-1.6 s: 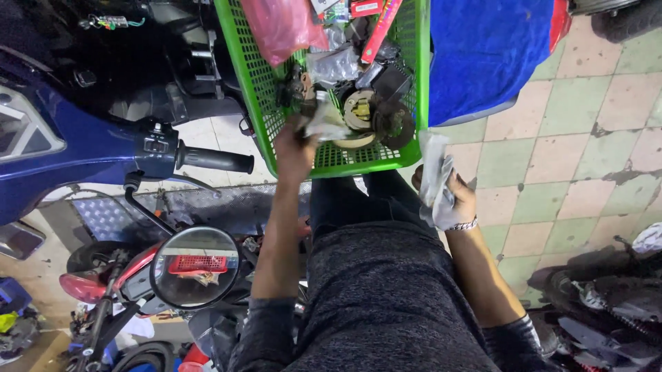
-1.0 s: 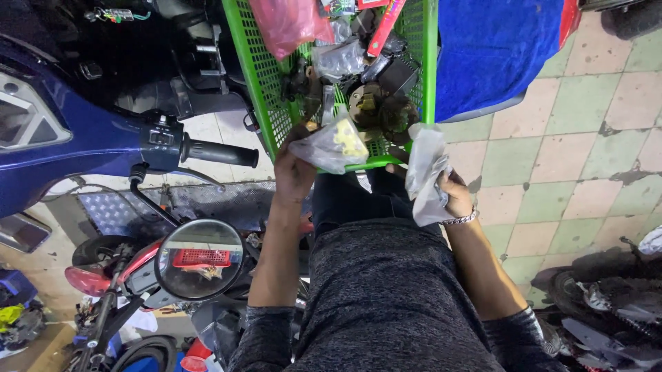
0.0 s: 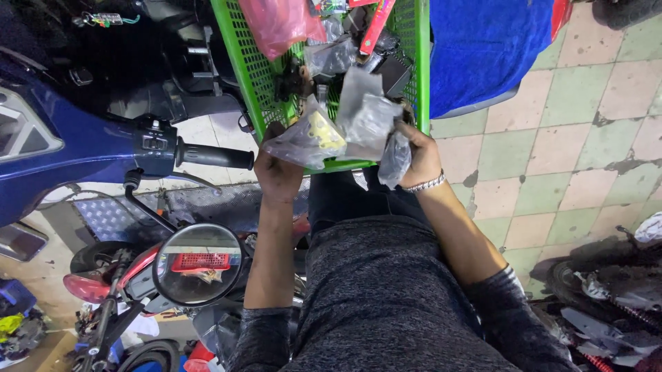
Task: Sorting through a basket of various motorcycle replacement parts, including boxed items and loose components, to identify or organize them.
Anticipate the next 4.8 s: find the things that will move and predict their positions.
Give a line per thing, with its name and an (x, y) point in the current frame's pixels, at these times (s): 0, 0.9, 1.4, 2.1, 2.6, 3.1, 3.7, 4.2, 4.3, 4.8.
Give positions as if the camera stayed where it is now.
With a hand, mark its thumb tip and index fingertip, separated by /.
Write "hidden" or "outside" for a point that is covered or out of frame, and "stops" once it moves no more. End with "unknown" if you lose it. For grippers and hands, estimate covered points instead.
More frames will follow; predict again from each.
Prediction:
clear bag for yellow brake pads: (307, 138) (420, 174) (402, 171) (363, 158) (354, 166) (352, 166) (370, 156) (359, 122) (351, 106) (313, 118)
flat clear plastic bag: (360, 103) (318, 112) (318, 112) (318, 112) (318, 112) (318, 112) (318, 112) hidden hidden hidden
crumpled clear plastic bag: (378, 124) (352, 94) stops
small bag of grey brake pads: (394, 159) hidden hidden hidden hidden hidden (393, 122) (426, 118) (433, 116) (418, 147)
long red and white box: (378, 25) (378, 25) (378, 25) (378, 25) (378, 25) (378, 25) (378, 25) (378, 25) (378, 25) (384, 124)
left hand: (273, 138)/(276, 134) (395, 181)/(391, 169) (395, 184)/(378, 161) (356, 171)/(356, 148) (360, 163)/(366, 141) (349, 153)/(362, 135) (358, 158)/(357, 138) (342, 126)/(337, 116) (347, 107)/(333, 82) (379, 130)/(364, 118)
right hand: (395, 127)/(395, 124) (419, 117)/(378, 98) (416, 112)/(396, 102) (376, 184)/(393, 134) (373, 196)/(403, 140) (376, 190)/(382, 158) (397, 153)/(403, 139) (420, 122)/(425, 115) (432, 112)/(437, 106) (387, 152)/(417, 103)

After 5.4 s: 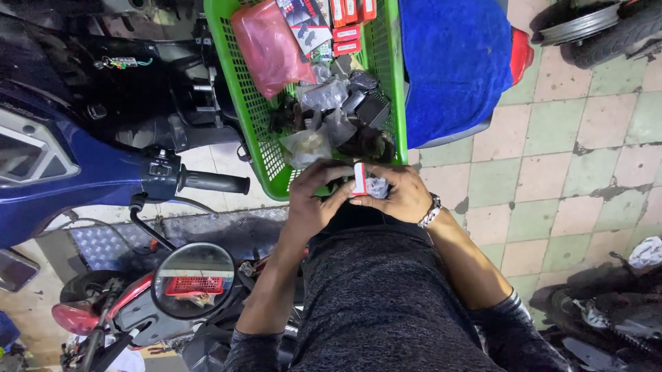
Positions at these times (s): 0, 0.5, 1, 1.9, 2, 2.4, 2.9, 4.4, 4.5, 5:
clear bag for yellow brake pads: (306, 147) (306, 147) (306, 147) (306, 147) (306, 147) (306, 147) (306, 147) (287, 274) (273, 283) (158, 317)
small bag of grey brake pads: (378, 187) (380, 185) (374, 183) (377, 151) (386, 146) (374, 142) (369, 149) hidden hidden hidden
long red and white box: (359, 179) (359, 182) (354, 187) (342, 163) (341, 164) (354, 163) (355, 161) (359, 83) (359, 83) hidden
left hand: (355, 178)/(351, 162) (361, 198)/(356, 158) (360, 210)/(350, 165) (356, 173)/(345, 139) (358, 173)/(344, 141) (362, 172)/(354, 144) (364, 166)/(359, 142) (285, 301)/(283, 302) (275, 298)/(271, 293) (164, 321)/(159, 320)
right hand: (356, 201)/(363, 168) (356, 208)/(360, 173) (357, 198)/(359, 166) (373, 152)/(379, 154) (381, 145)/(388, 144) (365, 152)/(382, 142) (361, 161)/(369, 163) (301, 263)/(295, 241) (280, 279)/(276, 264) (149, 317)/(149, 312)

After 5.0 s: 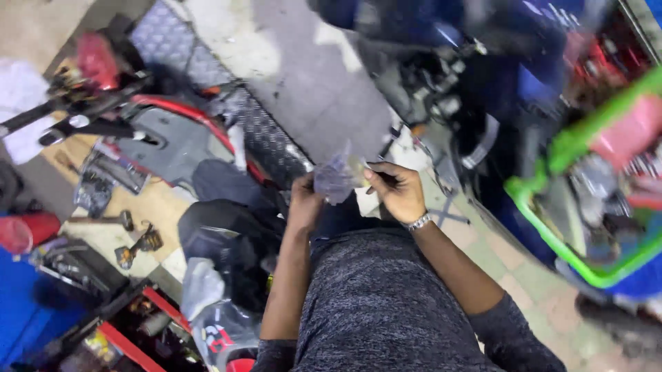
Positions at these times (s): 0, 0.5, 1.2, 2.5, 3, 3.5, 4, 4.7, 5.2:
clear bag for yellow brake pads: (339, 176) (217, 70) outside hidden (103, 89) (108, 95) (101, 94) (75, 90) outside
yellow-backed brake pad: hidden hidden outside (48, 112) (125, 130) (125, 125) (123, 125) (86, 113) outside
yellow-backed brake pad: hidden hidden hidden (36, 106) (110, 111) (110, 115) (106, 114) (87, 112) outside
left hand: (342, 185)/(337, 178) (224, 68)/(224, 77) outside (41, 112)/(49, 113) (123, 128)/(128, 133) (123, 118)/(129, 125) (122, 123)/(127, 124) (78, 109)/(80, 110) outside
right hand: (367, 172)/(366, 168) (228, 59)/(230, 59) outside (36, 101)/(42, 103) (116, 110)/(114, 108) (112, 116)/(114, 115) (113, 114)/(114, 113) (84, 114)/(86, 107) outside

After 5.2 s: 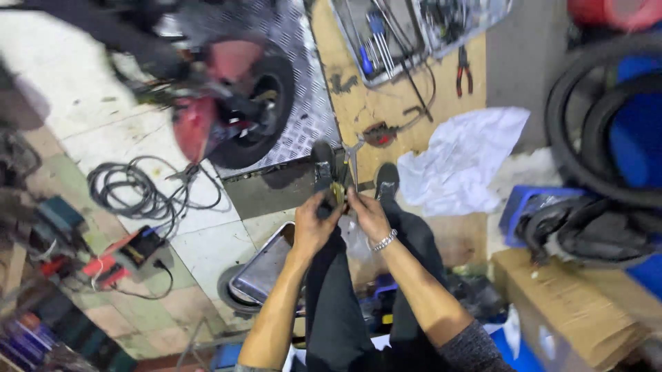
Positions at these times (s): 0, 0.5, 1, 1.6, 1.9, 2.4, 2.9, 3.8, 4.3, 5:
clear bag for yellow brake pads: (357, 238) (233, 362) outside outside hidden hidden hidden hidden hidden hidden
yellow-backed brake pad: (337, 193) (163, 346) outside hidden hidden hidden hidden hidden hidden hidden
left hand: (347, 207)/(335, 200) outside outside unknown
right hand: (345, 188)/(338, 197) (166, 331)/(188, 316) outside outside unknown

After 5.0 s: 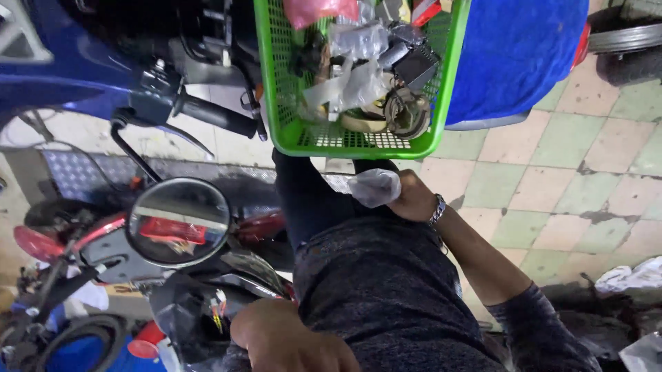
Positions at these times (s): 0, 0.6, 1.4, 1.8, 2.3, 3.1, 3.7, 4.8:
clear bag for yellow brake pads: (374, 187) (390, 170) (403, 157) (401, 154) (403, 146) (444, 159) (440, 170) (472, 172)
flat clear plastic bag: (326, 93) (326, 93) (326, 93) (326, 93) (325, 94) (395, 174) (386, 183) (425, 186)
crumpled clear plastic bag: (364, 84) (364, 84) (364, 84) (364, 84) (364, 84) (372, 84) (347, 111) (432, 150)
pink plastic packet: (319, 9) (319, 9) outside outside outside stops
left hand: (395, 197)/(394, 189) (374, 151)/(374, 148) (307, 9)/(312, 9) (291, 15)/(293, 5) (327, 103)/(320, 91) (368, 108)/(361, 73) (347, 112)/(340, 96) (403, 125)/(423, 77)
right hand: (375, 193)/(368, 187) (381, 182)/(377, 172) (397, 165)/(391, 153) (395, 166)/(388, 150) (399, 153)/(392, 145) (434, 174)/(436, 165) (423, 178)/(425, 169) (457, 179)/(453, 166)

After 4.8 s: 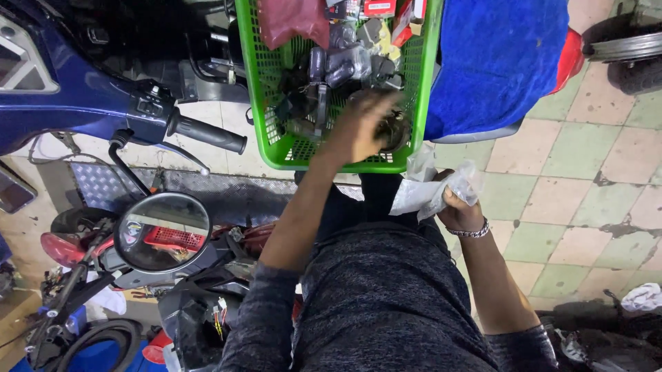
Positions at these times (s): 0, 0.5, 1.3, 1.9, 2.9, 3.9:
green plastic parts basket: (336, 74) (336, 74) (336, 74) (343, 73) (330, 31) hidden
clear bag for yellow brake pads: (462, 184) (474, 184) (485, 176) (408, 126) (350, 104) (350, 104)
flat clear plastic bag: (416, 197) (428, 192) (440, 178) (344, 136) hidden hidden
crumpled clear plastic bag: (421, 162) (434, 160) (449, 145) (362, 103) (326, 61) hidden
round brake shoe set: (387, 128) (360, 120) (316, 106) (315, 101) hidden hidden
left hand: (387, 139)/(403, 93) (315, 101)/(305, 69) (299, 150)/(313, 126) (296, 144)/(283, 122) (243, 85)/(234, 84) outside
right hand: (447, 190)/(443, 178) (458, 190)/(453, 177) (470, 176)/(462, 168) (392, 146)/(412, 113) (424, 96)/(426, 82) unknown

